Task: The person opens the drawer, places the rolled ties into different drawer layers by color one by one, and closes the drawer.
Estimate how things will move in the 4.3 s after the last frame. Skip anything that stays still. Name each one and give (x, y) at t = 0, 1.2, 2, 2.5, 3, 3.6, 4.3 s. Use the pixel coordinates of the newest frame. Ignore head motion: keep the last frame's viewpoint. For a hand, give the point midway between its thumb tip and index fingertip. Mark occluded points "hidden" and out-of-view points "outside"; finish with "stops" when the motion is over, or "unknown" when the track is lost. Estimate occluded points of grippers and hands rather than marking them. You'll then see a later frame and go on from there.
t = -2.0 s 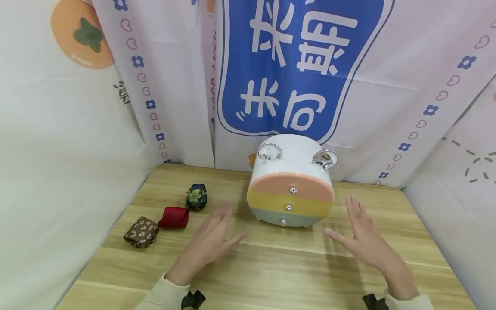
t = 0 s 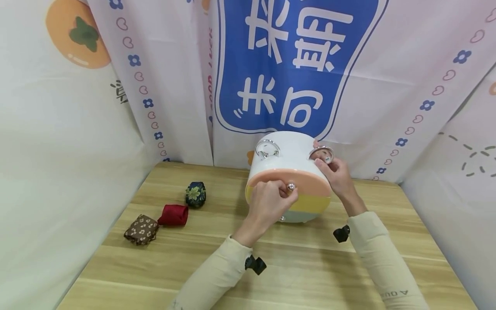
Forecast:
peach-colored drawer: (291, 182) (290, 189) (289, 199) (291, 203) stops
left hand: (285, 194) (285, 202) (284, 215) (285, 221) (286, 221) (268, 230) (209, 225)

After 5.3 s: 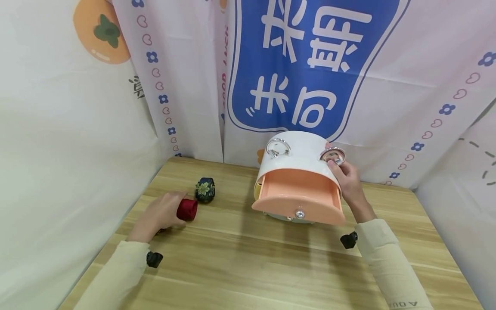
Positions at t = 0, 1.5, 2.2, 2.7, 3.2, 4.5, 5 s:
red rolled tie: (186, 209) (200, 204) (222, 195) (240, 185) (257, 178) (289, 176) (292, 180)
left hand: (182, 208) (193, 209) (212, 203) (231, 193) (249, 186) (282, 180) (284, 183)

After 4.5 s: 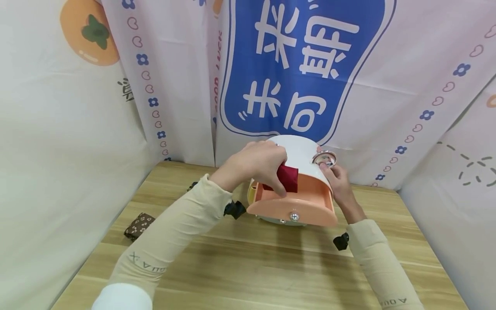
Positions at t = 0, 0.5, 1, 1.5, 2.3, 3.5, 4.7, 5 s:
peach-colored drawer: (294, 208) (294, 208) (294, 208) (294, 208) (294, 208) (296, 208) (295, 195) (294, 190)
red rolled tie: (285, 179) (288, 183) (291, 187) (287, 190) (294, 192) (298, 183) stops
left hand: (277, 183) (279, 186) (281, 191) (277, 192) (281, 192) (285, 225) (287, 207) (286, 201)

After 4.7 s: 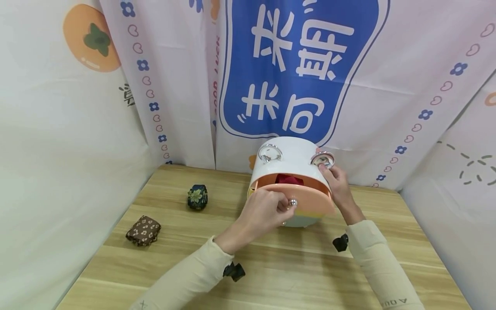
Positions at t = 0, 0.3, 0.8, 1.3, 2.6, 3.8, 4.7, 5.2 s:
yellow drawer: (308, 215) (308, 215) (308, 215) (292, 206) (291, 210) (290, 225) stops
left hand: (285, 207) (284, 202) (284, 195) (275, 210) (278, 218) (281, 237) (282, 242) (259, 247)

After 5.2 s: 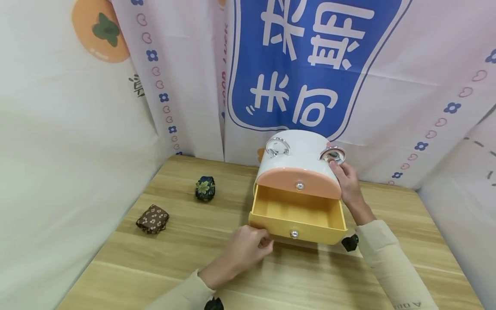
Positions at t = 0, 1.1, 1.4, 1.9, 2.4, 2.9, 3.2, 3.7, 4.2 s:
brown floral rolled tie: (153, 220) (153, 220) (153, 220) (155, 218) (153, 219) (154, 219) (156, 216) (168, 210) (194, 201)
left hand: (263, 242) (188, 213) (167, 212) (153, 218) (149, 223) (149, 221) (151, 219) (163, 211) (187, 201)

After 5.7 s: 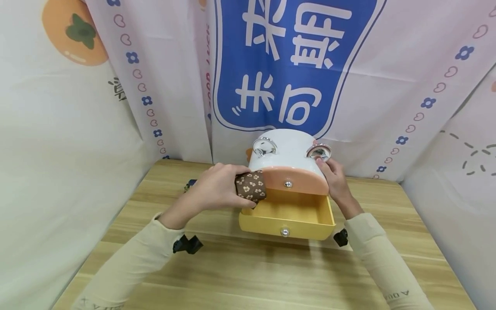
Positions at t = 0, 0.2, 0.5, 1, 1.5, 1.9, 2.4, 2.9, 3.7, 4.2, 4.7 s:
brown floral rolled tie: (250, 187) (256, 188) (266, 193) (274, 199) (280, 202) (283, 204) (284, 208) (276, 210) stops
left hand: (247, 190) (252, 191) (263, 196) (269, 208) (270, 211) (274, 212) (272, 213) (268, 203) (272, 242) (272, 242) (273, 238)

